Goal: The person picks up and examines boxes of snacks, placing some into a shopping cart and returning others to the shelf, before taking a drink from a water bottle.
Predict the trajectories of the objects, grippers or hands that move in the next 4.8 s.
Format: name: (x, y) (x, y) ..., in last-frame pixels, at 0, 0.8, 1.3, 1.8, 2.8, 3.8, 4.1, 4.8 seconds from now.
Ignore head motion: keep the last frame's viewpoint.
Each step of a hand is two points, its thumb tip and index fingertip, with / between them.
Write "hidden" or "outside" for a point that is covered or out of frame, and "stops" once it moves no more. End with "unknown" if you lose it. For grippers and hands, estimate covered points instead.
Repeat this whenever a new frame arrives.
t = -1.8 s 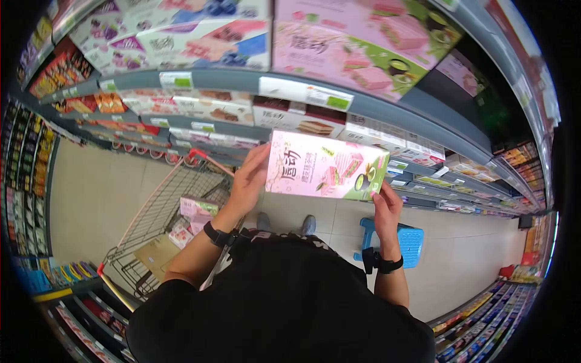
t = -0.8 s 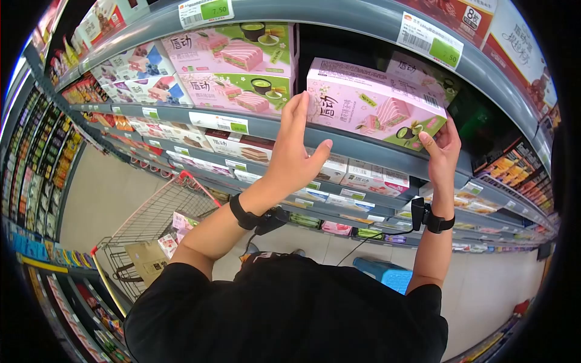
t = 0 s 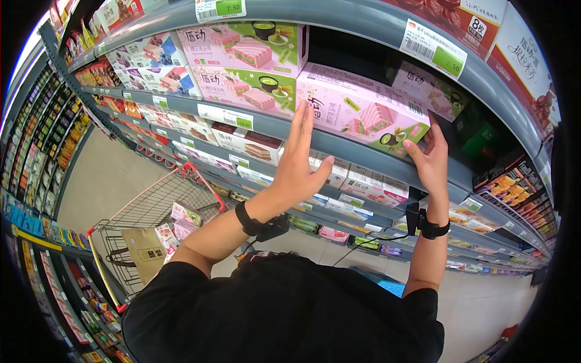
pink and green cake box: (361, 109) (344, 109) stops
pink and green cake box: (185, 231) (185, 231) (185, 231) (185, 231) (179, 219) (237, 229) (239, 183) (192, 185)
left hand: (328, 158)/(311, 106) (273, 205)/(281, 197) (197, 235)/(201, 237) (167, 246)/(170, 247) (159, 241)/(160, 237) (215, 226)/(244, 209) (221, 192)/(243, 175) (144, 164)/(166, 151)
right hand: (406, 141)/(422, 109) (368, 184)/(368, 173) (205, 221)/(203, 218) (176, 229)/(181, 220) (176, 211)/(173, 204) (262, 214)/(264, 185) (264, 243)/(284, 196) (207, 217)/(224, 189)

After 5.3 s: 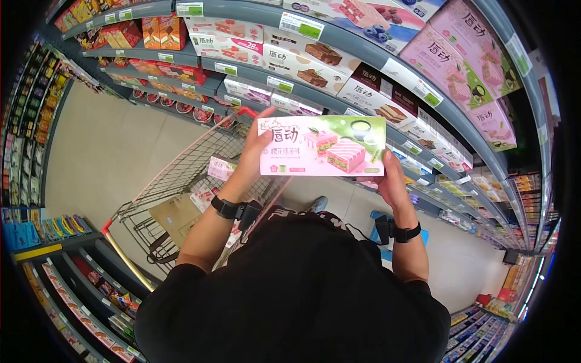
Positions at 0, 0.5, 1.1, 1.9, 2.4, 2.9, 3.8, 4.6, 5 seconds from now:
pink and green cake box: (322, 146) (309, 156) (321, 191) (440, 207) (524, 168) (521, 149) (521, 140) (514, 115) (514, 110)
left hand: (272, 132)/(273, 109) (270, 131)/(291, 134) (303, 159)/(318, 170) (418, 160)/(423, 161) (530, 168)/(531, 135) (524, 158)/(523, 133) (508, 151)/(517, 135) (505, 152)/(513, 147) (505, 154)/(514, 149)
right hand: (383, 152)/(369, 141) (336, 188)/(356, 123) (323, 202)/(335, 147) (462, 199)/(465, 178) (515, 193)/(517, 177) (528, 176)/(527, 165) (529, 161)/(526, 151) (527, 138)/(526, 124) (527, 137)/(524, 121)

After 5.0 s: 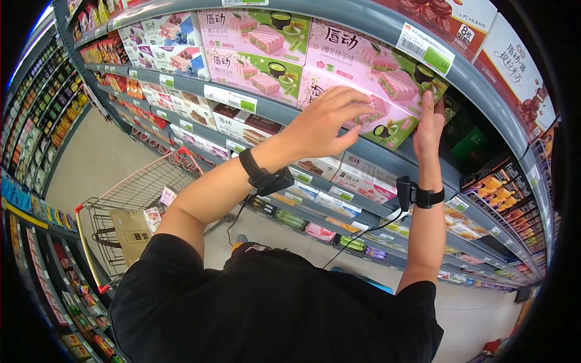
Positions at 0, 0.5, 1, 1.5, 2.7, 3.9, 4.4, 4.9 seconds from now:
pink and green cake box: hidden hidden (180, 230) (180, 230) (172, 218) (269, 191) (257, 196) (204, 179)
white and pink strawberry cake box: (158, 239) (158, 239) (158, 239) (158, 239) (151, 233) (177, 203) hidden hidden
left hand: (355, 127)/(372, 111) (315, 148)/(329, 132) (184, 206)/(187, 201) (163, 230)/(166, 228) (157, 232)/(160, 230) (239, 178)/(244, 160) (236, 178)/(254, 177) (200, 168)/(213, 171)
right hand: (428, 92)/(427, 78) (437, 96)/(432, 90) (239, 163)/(240, 161) (158, 206)/(165, 202) (175, 208)/(180, 199) (307, 213)/(303, 205) (251, 222)/(252, 199) (197, 187)/(184, 175)

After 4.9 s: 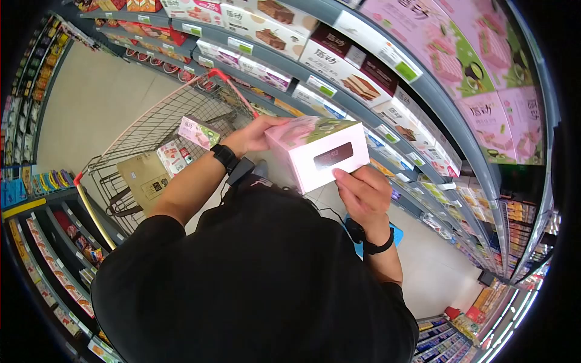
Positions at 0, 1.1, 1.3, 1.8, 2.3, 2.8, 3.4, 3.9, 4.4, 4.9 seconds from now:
pink and green cake box: (318, 150) (371, 154) (407, 177) (504, 208) (514, 196) (515, 192) (514, 190) (513, 186) (511, 182) (510, 182)
left hand: (287, 119)/(303, 122) (338, 123)/(336, 115) (392, 160)/(394, 138) (500, 214)/(514, 201) (505, 199)/(523, 180) (501, 204)/(523, 186) (502, 206)/(523, 194) (511, 207)/(528, 200) (510, 187)/(526, 186) (509, 191)/(522, 193)
right hand: (340, 180)/(335, 171) (417, 179)/(406, 175) (431, 202)/(430, 189) (495, 225)/(503, 220) (511, 214)/(517, 211) (512, 210)/(518, 209) (513, 206)/(520, 207) (511, 199)/(523, 202) (504, 199)/(518, 202) (504, 200)/(519, 204)

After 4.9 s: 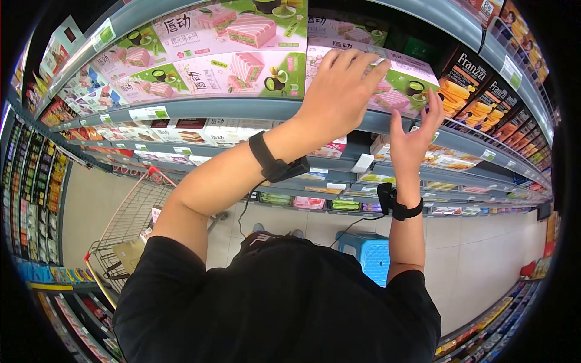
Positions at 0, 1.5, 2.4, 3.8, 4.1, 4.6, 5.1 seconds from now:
pink and green cake box: (377, 80) (364, 82) stops
pink and green cake box: (156, 215) (156, 215) (156, 215) (160, 212) (148, 210) (157, 199) (201, 180)
left hand: (365, 90)/(385, 64) (175, 217)/(166, 208) (172, 239)/(173, 241) (171, 213)/(173, 216) (159, 214)/(160, 214) (176, 209)/(163, 196) (180, 176)/(183, 163)
right hand: (398, 111)/(429, 88) (267, 146)/(263, 138) (168, 220)/(169, 218) (181, 214)/(183, 214) (184, 212)/(186, 210) (220, 212)/(216, 193) (251, 213)/(263, 179)

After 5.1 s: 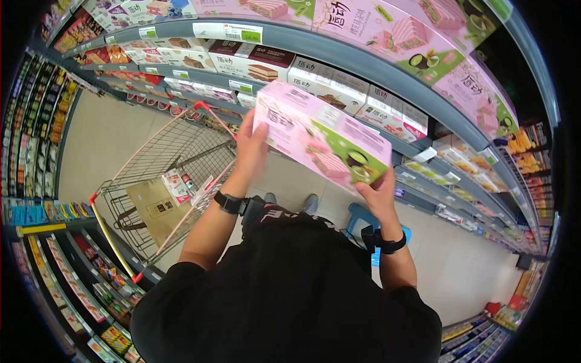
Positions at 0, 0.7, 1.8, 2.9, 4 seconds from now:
pink and green cake box: (322, 138) (235, 163) (366, 166) (535, 141) (534, 124)
left hand: (264, 120)/(265, 103) (228, 146)/(250, 147) (316, 151)/(311, 131) (490, 113)/(504, 92) (487, 111)/(500, 93)
right hand: (354, 185)/(367, 150) (252, 168)/(265, 141) (410, 188)/(420, 165) (539, 180)/(540, 168) (538, 163)/(538, 154)

